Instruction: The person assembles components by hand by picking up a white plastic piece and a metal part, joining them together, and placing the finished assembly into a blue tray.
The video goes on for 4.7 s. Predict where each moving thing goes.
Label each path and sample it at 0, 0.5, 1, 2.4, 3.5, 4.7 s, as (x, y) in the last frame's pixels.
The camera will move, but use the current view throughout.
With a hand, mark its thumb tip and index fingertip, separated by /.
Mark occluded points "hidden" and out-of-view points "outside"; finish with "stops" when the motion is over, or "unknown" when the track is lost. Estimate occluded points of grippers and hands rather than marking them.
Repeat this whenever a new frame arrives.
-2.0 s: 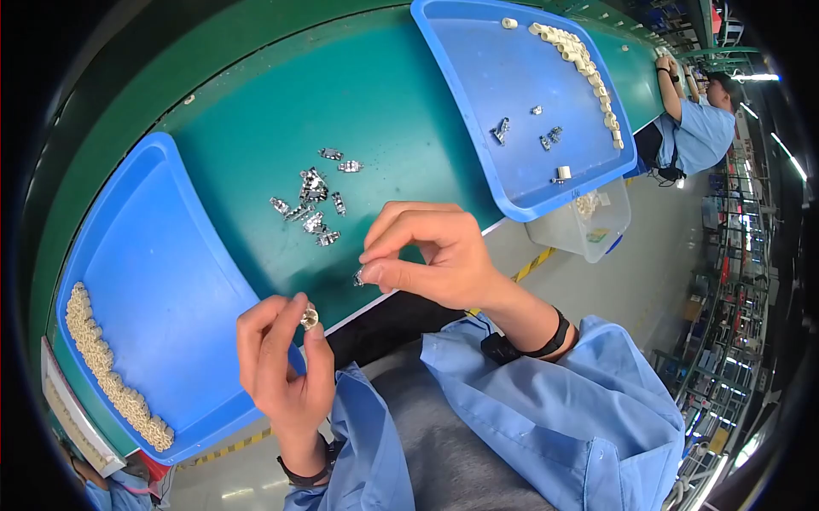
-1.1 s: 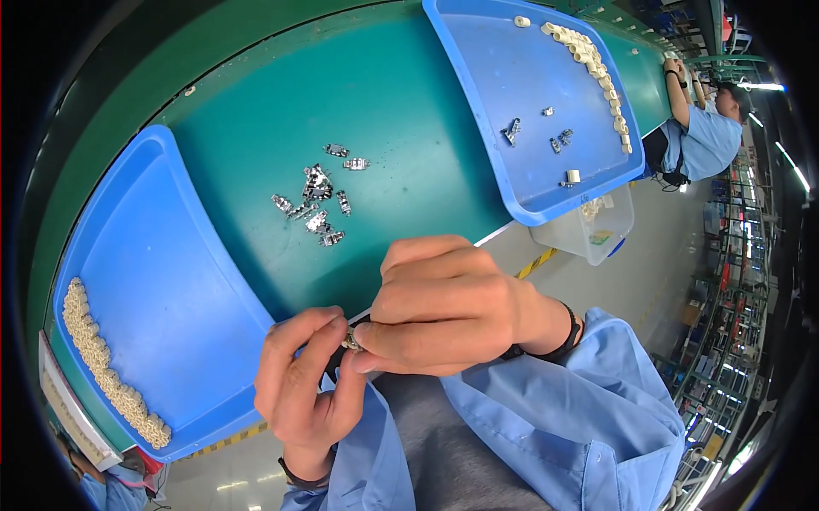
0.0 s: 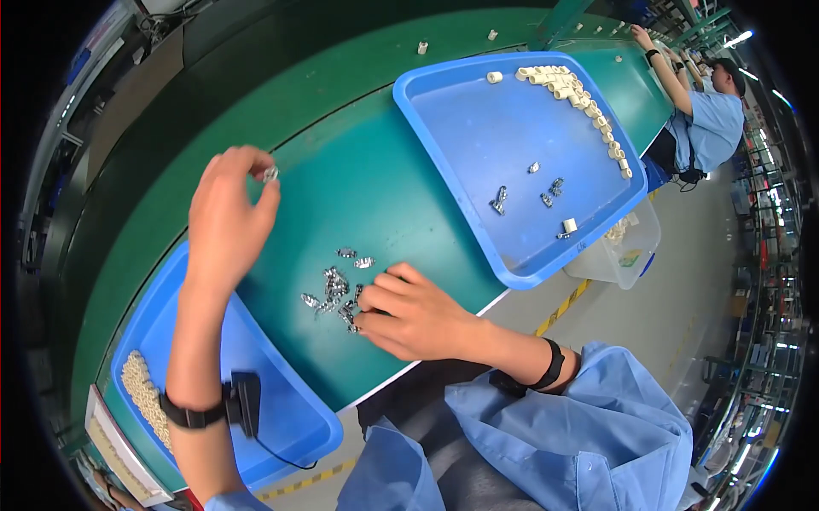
white plastic socket: (270, 175) (301, 103) (433, 41) stops
white plastic socket: hidden hidden hidden (173, 421) (269, 425) (361, 431)
small metal part: (354, 319) (356, 308) (364, 309) (368, 325) (371, 374) (366, 432)
left hand: (268, 182)/(264, 168) (305, 111)/(295, 98) (187, 234)/(172, 211) (183, 411)/(173, 410) (278, 419)/(256, 407) (379, 421)/(343, 408)
right hand: (370, 331)/(365, 321) (380, 323)/(365, 316) (391, 311)/(371, 307) (385, 333)/(374, 327) (380, 378)/(364, 373) (380, 432)/(380, 433)

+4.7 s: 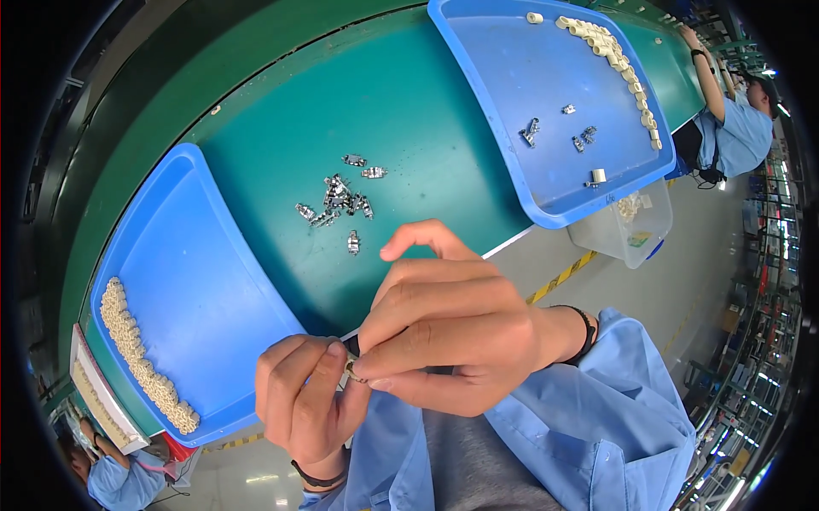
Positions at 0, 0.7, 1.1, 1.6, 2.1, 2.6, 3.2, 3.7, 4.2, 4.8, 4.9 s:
white plastic socket: (349, 368) (349, 355) (359, 358) (363, 361) (325, 316) (293, 3) outside stops
small metal part: (356, 370) (357, 359) (367, 362) (370, 363) (328, 317) (285, 26) hidden hidden hidden hidden hidden
small metal part: hidden hidden hidden hidden hidden (365, 204) (384, 202) (393, 204) (391, 198) (397, 210) (391, 214)
left hand: (372, 360)/(330, 339) (363, 338)/(335, 331) (371, 344)/(342, 334) (375, 350)/(347, 334) (342, 314)/(318, 303) (288, 36)/(278, 31) (322, 12)/outside (128, 326)/(123, 327) (134, 316)/(128, 326) (143, 317)/(139, 320) (149, 322)/(144, 325)
right hand: (374, 372)/(374, 373) (372, 360)/(370, 356) (380, 365)/(378, 362) (384, 364)/(385, 363) (379, 312)/(348, 286) (385, 208)/(378, 185) (397, 206)/(387, 191) (404, 206)/(402, 198) (412, 198)/(401, 192) (417, 200)/(418, 201) (412, 203)/(413, 204)

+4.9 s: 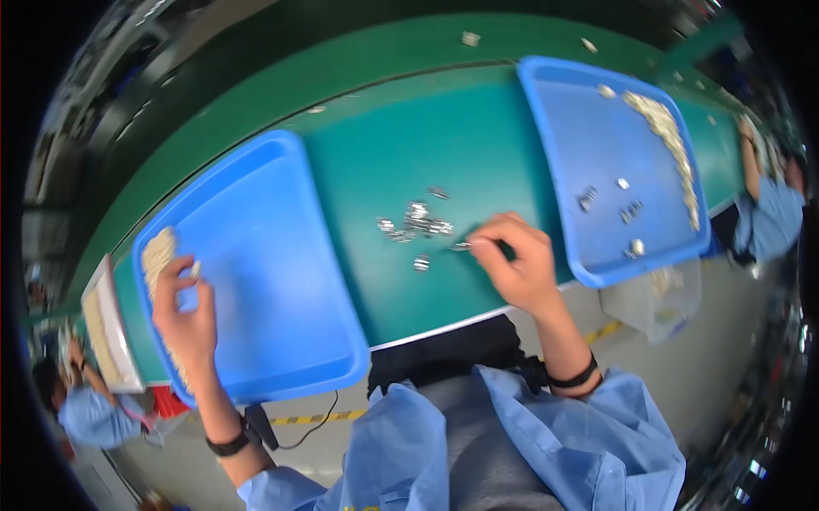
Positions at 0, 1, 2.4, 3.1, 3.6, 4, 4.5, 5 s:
white plastic socket: (195, 268) (435, 348) (427, 40) (485, 41) stops
small metal part: (461, 245) (455, 360) (427, 38) hidden hidden hidden hidden hidden
white plastic socket: hidden hidden hidden hidden hidden (179, 275) (332, 323) (429, 355)
small metal part: hidden hidden (435, 229) (467, 226) (469, 228) (456, 228) (443, 284) (443, 357)
left hand: (198, 277)/(192, 278) (424, 351)/(435, 324) (426, 51)/(417, 45) (203, 163)/(199, 154) (179, 288)/(170, 285) (182, 275)/(172, 272) (324, 329)/(318, 309) (413, 362)/(422, 332)
right hand: (480, 240)/(481, 241) (471, 365)/(490, 348) (450, 238)/(449, 213) (472, 232)/(466, 224) (473, 230)/(482, 226) (465, 237)/(468, 225) (457, 287)/(455, 276) (456, 360)/(461, 351)

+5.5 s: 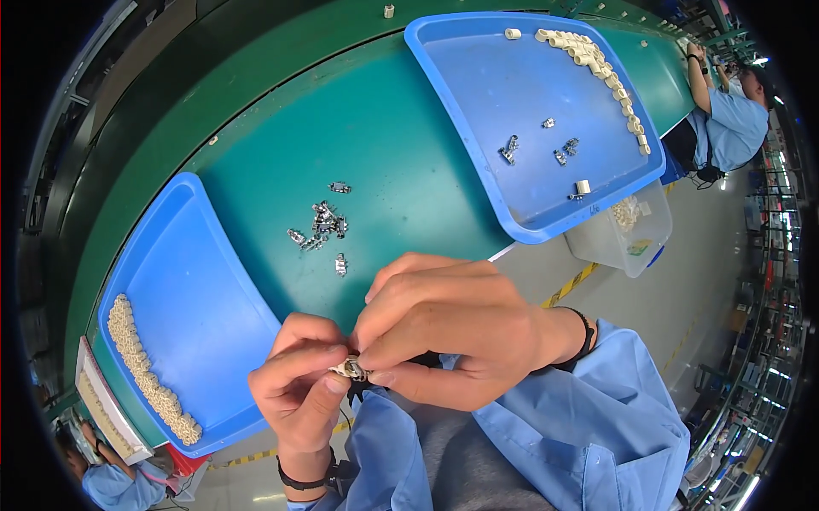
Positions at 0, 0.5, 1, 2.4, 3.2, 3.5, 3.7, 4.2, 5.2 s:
white plastic socket: (344, 368) (346, 357) (302, 28) outside stops
small metal part: (357, 370) (301, 136) (295, 43) hidden hidden hidden hidden hidden hidden
white plastic socket: hidden hidden hidden (144, 379) (313, 346) (356, 334) (374, 335) (381, 354) (260, 96)
small metal part: hidden hidden hidden (368, 216) (369, 323) (400, 328) (412, 333) (404, 355) (262, 95)
left hand: (347, 383)/(340, 348) (345, 368)/(333, 329) (295, 53)/(299, 41) (151, 370)/(143, 369) (306, 354)/(302, 323) (359, 345)/(357, 302) (374, 348)/(379, 304) (377, 366)/(393, 322) (269, 109)/(266, 97)
right hand: (375, 368)/(370, 363) (362, 356)/(350, 347) (358, 243)/(343, 213) (384, 219)/(380, 211) (389, 325)/(380, 311) (425, 328)/(418, 322) (439, 320)/(430, 326) (448, 359)/(439, 357) (357, 247)/(338, 211)

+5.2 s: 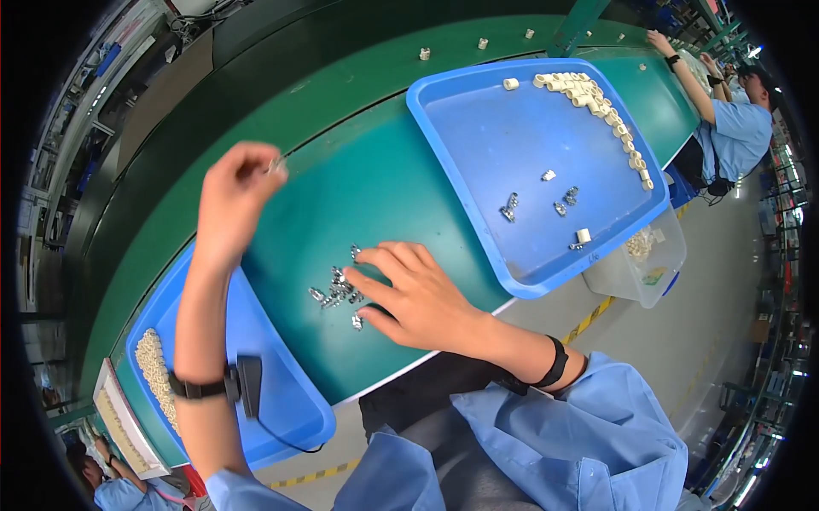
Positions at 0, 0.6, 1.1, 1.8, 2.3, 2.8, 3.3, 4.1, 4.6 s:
white plastic socket: (275, 166) (339, 100) (369, 80) stops
white plastic socket: hidden hidden hidden (167, 398) (318, 375) (356, 394) (357, 400) (310, 177) (306, 105)
small metal part: hidden (351, 301) (359, 292) (359, 301) (368, 332) (363, 393) (352, 401) (310, 168) (309, 103)
left hand: (285, 178)/(282, 165) (347, 109)/(337, 100) (153, 358)/(149, 355) (176, 393)/(169, 391) (315, 385)/(308, 361) (357, 388)/(343, 376) (359, 392)/(344, 385) (359, 377)/(342, 369) (311, 113)/(306, 109)
right hand: (370, 304)/(351, 274) (373, 306)/(364, 298) (377, 293)/(373, 290) (375, 302)/(363, 298) (380, 327)/(363, 326) (390, 393)/(372, 398) (377, 401)/(357, 403) (382, 392)/(353, 383) (363, 310)/(345, 291)

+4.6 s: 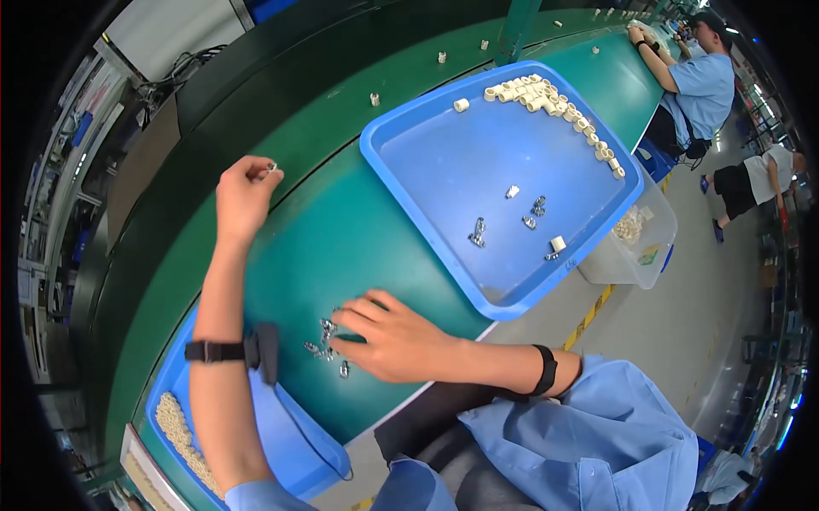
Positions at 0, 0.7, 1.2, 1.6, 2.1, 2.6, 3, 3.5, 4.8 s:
white plastic socket: (271, 167) (329, 123) stops
white plastic socket: hidden hidden hidden (183, 446) (342, 423) (368, 425) (375, 423) (343, 398) (274, 167)
small metal part: hidden (355, 338) (371, 329) (374, 348) (366, 398) (372, 426) (379, 426) (344, 397) hidden
left hand: (277, 176)/(271, 172) (189, 329)/(180, 314) (190, 430)/(185, 432) (186, 438)/(178, 436) (345, 423)/(327, 419) (367, 422)/(353, 419) (372, 421)/(361, 419) (349, 397)/(333, 393) (177, 417)/(170, 411)
right hand: (357, 354)/(337, 339) (369, 336)/(359, 331) (381, 334)/(367, 327) (385, 349)/(375, 344) (382, 398)/(364, 392) (389, 421)/(375, 418) (401, 424)/(388, 419) (382, 409)/(362, 391) (389, 317)/(380, 310)

